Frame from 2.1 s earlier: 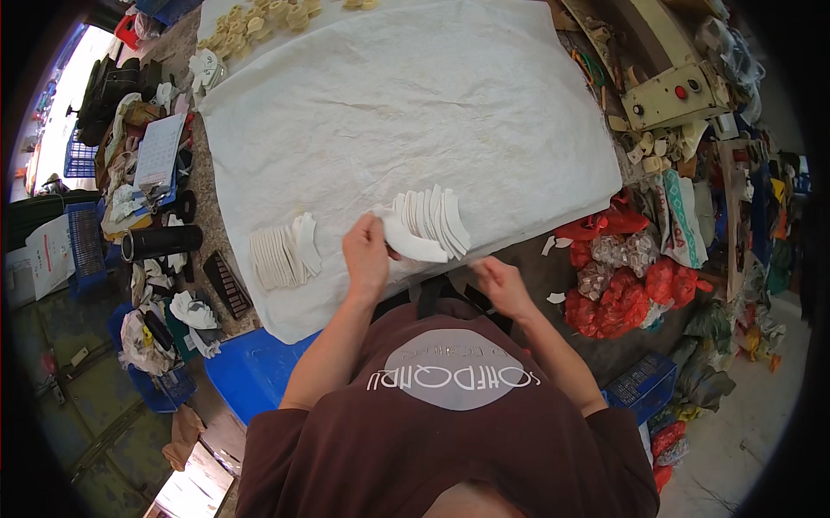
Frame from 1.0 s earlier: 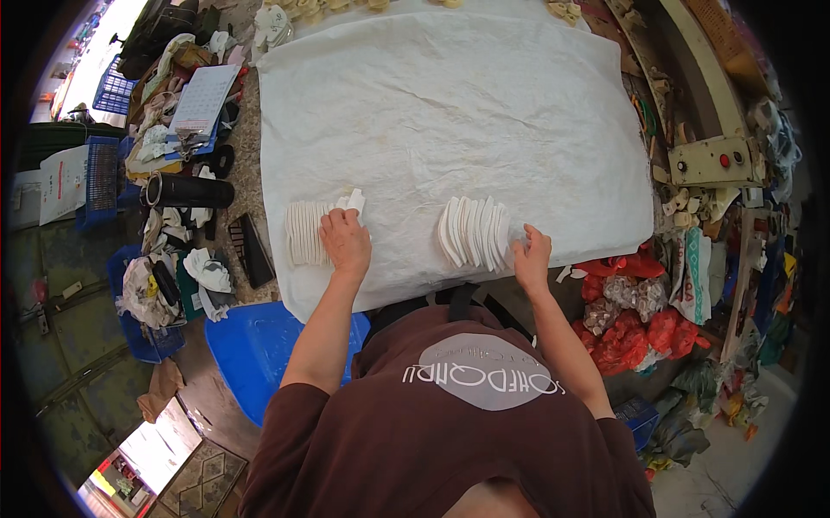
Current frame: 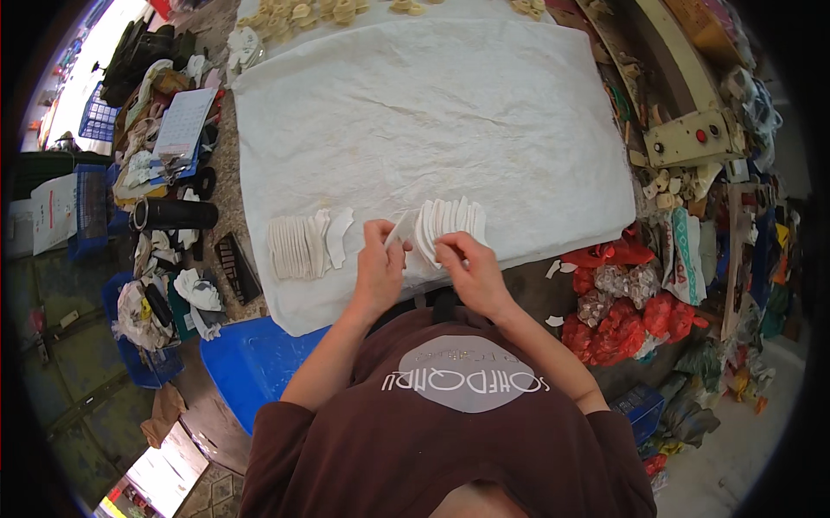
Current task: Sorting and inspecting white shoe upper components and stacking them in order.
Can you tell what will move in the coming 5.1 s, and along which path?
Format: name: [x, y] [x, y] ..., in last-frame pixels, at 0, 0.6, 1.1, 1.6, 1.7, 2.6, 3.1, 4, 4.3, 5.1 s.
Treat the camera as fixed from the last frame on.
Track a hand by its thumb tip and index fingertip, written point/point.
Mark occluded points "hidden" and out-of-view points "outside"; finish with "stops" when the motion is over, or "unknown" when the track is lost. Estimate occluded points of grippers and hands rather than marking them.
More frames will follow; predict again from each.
white curved shoe upper piece: [399, 231] [449, 252] [435, 266] [389, 226] [410, 230] [456, 266] [485, 232] stops
white curved shoe upper piece: [337, 237] [337, 237] [337, 237] [337, 237] [337, 237] [337, 237] [337, 237] [337, 237] [338, 224] [438, 251]
left hand: [396, 240]/[394, 232] [430, 262]/[451, 231] [432, 238]/[447, 249] [364, 196]/[381, 199] [380, 195]/[396, 195] [443, 235]/[472, 230] [434, 264]/[450, 242] [433, 254]/[444, 234] [336, 239]/[335, 225] [419, 264]/[421, 249]
right hand: [443, 248]/[444, 243] [453, 245]/[450, 254] [446, 262]/[448, 259] [535, 319]/[533, 306] [533, 313]/[535, 299] [457, 262]/[455, 252] [519, 260]/[521, 249] [509, 201]/[511, 196] [513, 222]/[514, 218] [455, 260]/[453, 254]

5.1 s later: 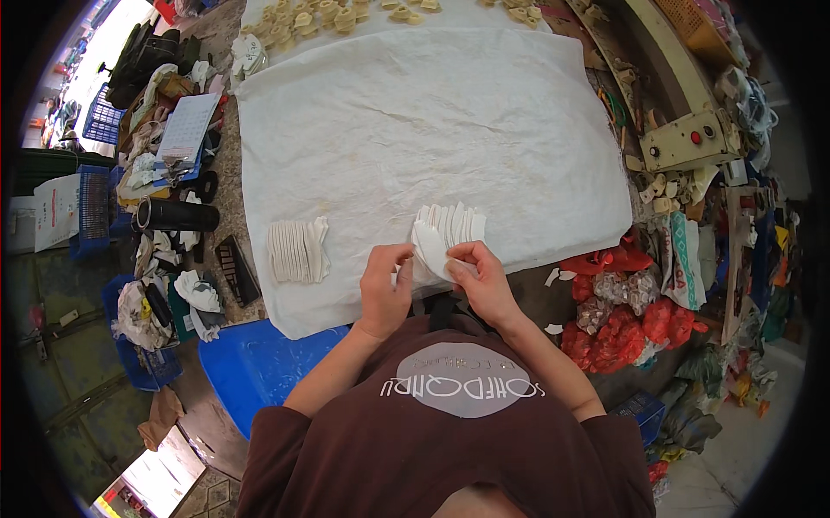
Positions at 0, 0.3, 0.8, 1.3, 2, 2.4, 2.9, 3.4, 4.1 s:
white curved shoe upper piece: [432, 251] [431, 265] [443, 261] [451, 260] [441, 283] [435, 292] [423, 272] [418, 259] [463, 299]
left hand: [414, 266]/[417, 251] [429, 257]/[442, 240] [433, 271]/[435, 230] [441, 277]/[444, 242] [442, 266]/[449, 267] [437, 258]/[451, 269] [402, 230]/[426, 233] [388, 201]/[445, 217] [471, 248]/[472, 283]
right hand: [450, 263]/[448, 257] [445, 273]/[446, 271] [446, 260]/[445, 256] [450, 265]/[452, 271] [450, 271]/[448, 270] [444, 279]/[449, 275] [454, 300]/[454, 299] [531, 337]/[537, 315] [477, 250]/[477, 248]

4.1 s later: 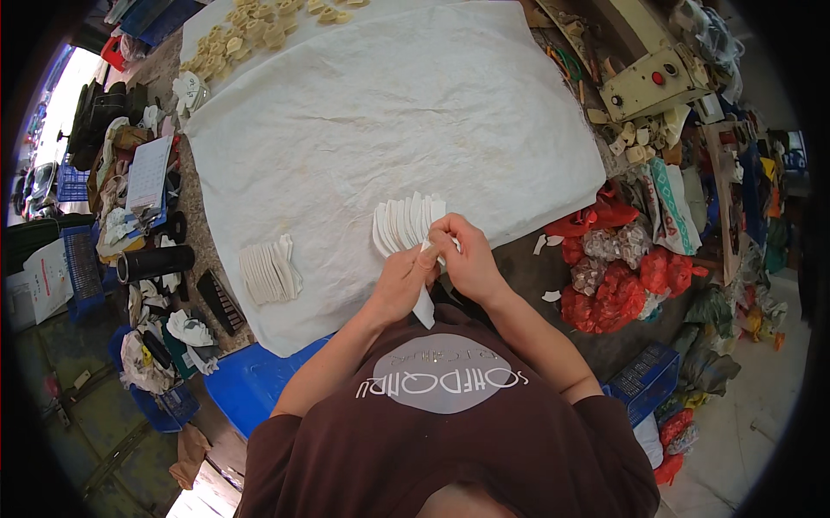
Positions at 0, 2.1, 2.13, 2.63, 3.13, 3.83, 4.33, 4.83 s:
white curved shoe upper piece: [424, 295] [445, 223] stops
white curved shoe upper piece: hidden [298, 249] [297, 248] [311, 247] [324, 246] [376, 254] [401, 268] [393, 289]
left hand: [423, 242]/[434, 276] [295, 248]/[295, 248] [297, 250]/[298, 248] [340, 265]/[351, 248] [331, 260]/[312, 249] [372, 269]/[370, 250] [391, 281]/[395, 243] [381, 260]/[400, 259]
right hand: [432, 242]/[432, 240] [474, 231]/[474, 221] [472, 229]/[472, 219] [404, 256]/[401, 244] [422, 257]/[420, 246] [382, 264]/[380, 259] [402, 267]/[405, 274] [397, 289]/[399, 287]

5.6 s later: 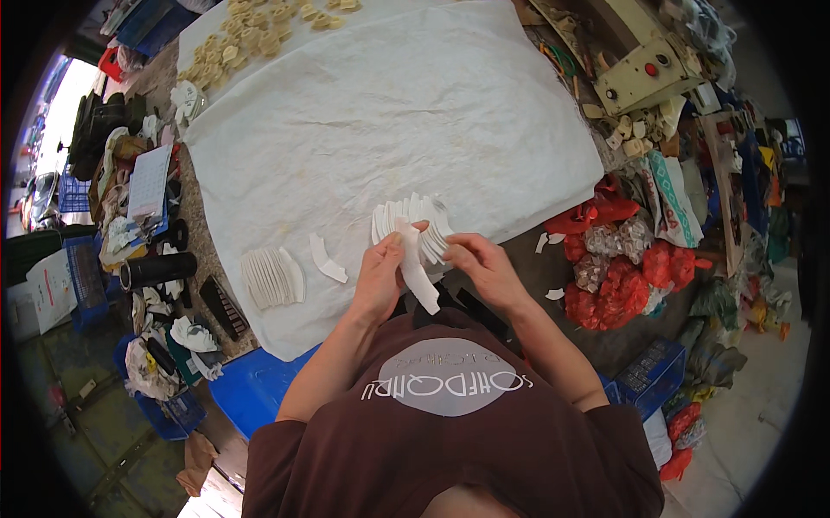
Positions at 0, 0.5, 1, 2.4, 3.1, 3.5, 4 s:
white curved shoe upper piece: [412, 268] [409, 250] [443, 219] stops
white curved shoe upper piece: [324, 260] [324, 260] [324, 260] [342, 240] [414, 254] [423, 252] [428, 246]
left hand: [395, 237]/[420, 231] [399, 223]/[416, 228] [438, 210]/[434, 191] [340, 230]/[351, 225] [405, 266]/[406, 231] [411, 270]/[416, 233] [412, 267]/[423, 233]
right hand: [452, 256]/[447, 248] [510, 300]/[515, 294] [519, 246]/[524, 233] [556, 281]/[564, 270] [418, 250]/[417, 256] [423, 251]/[428, 261] [428, 249]/[434, 261]

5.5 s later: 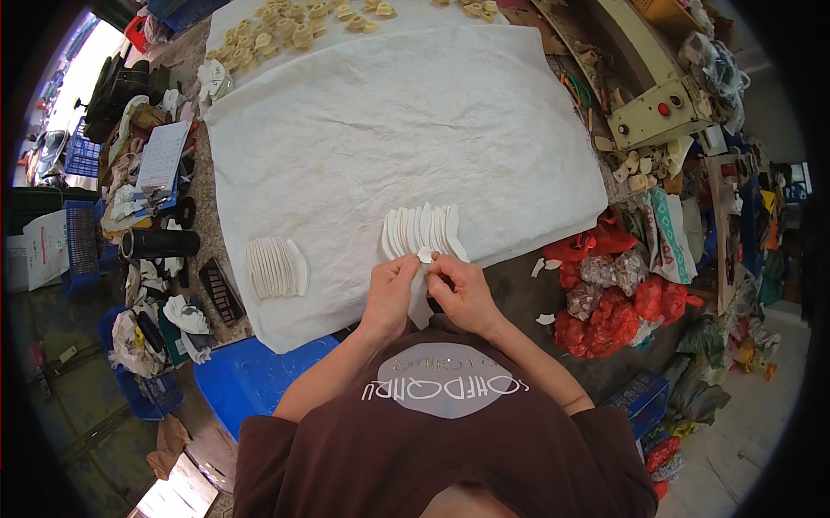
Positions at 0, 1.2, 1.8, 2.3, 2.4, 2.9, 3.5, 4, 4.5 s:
white curved shoe upper piece: [420, 287] [405, 255] [444, 259] [461, 233] stops
white curved shoe upper piece: hidden hidden hidden hidden hidden hidden hidden [317, 289] [323, 266]
stack of white shoe upper pieces: [276, 267] [276, 267] [276, 267] [276, 267] [276, 267] [264, 258] [267, 260] [294, 280] [288, 287]
left hand: [417, 260]/[433, 265] [386, 221]/[401, 227] [434, 230]/[448, 231] [325, 275]/[313, 252] [318, 279]/[302, 252] [275, 277]/[239, 257] [282, 275]/[249, 256] [303, 294]/[264, 279] [326, 289]/[315, 270]
right hand: [430, 279]/[433, 279] [443, 300]/[440, 300] [453, 264]/[453, 257] [469, 239]/[475, 230] [475, 237]/[482, 226] [490, 240]/[493, 228] [489, 242]/[491, 231] [494, 244]/[495, 234] [477, 238]/[477, 229]

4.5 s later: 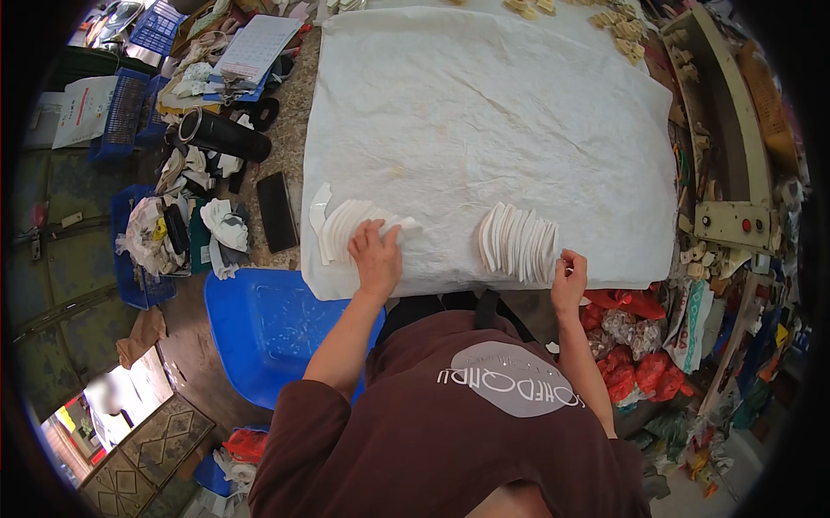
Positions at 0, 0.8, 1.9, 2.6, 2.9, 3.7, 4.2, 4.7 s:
white curved shoe upper piece: [403, 225] [481, 249] [525, 280] [503, 294] [497, 287] [490, 248] [532, 286] [558, 254]
left hand: [397, 250]/[396, 228] [477, 259]/[486, 240] [507, 289]/[532, 260] [509, 265]/[519, 280] [503, 247]/[511, 267] [475, 206]/[483, 222] [534, 258]/[534, 258] [392, 249]/[388, 224]
right hand: [561, 261]/[564, 253] [512, 268]/[507, 262] [531, 282]/[527, 288] [521, 292]/[523, 293] [510, 300]/[512, 297] [525, 322]/[525, 316] [538, 289]/[536, 286] [552, 256]/[556, 253]

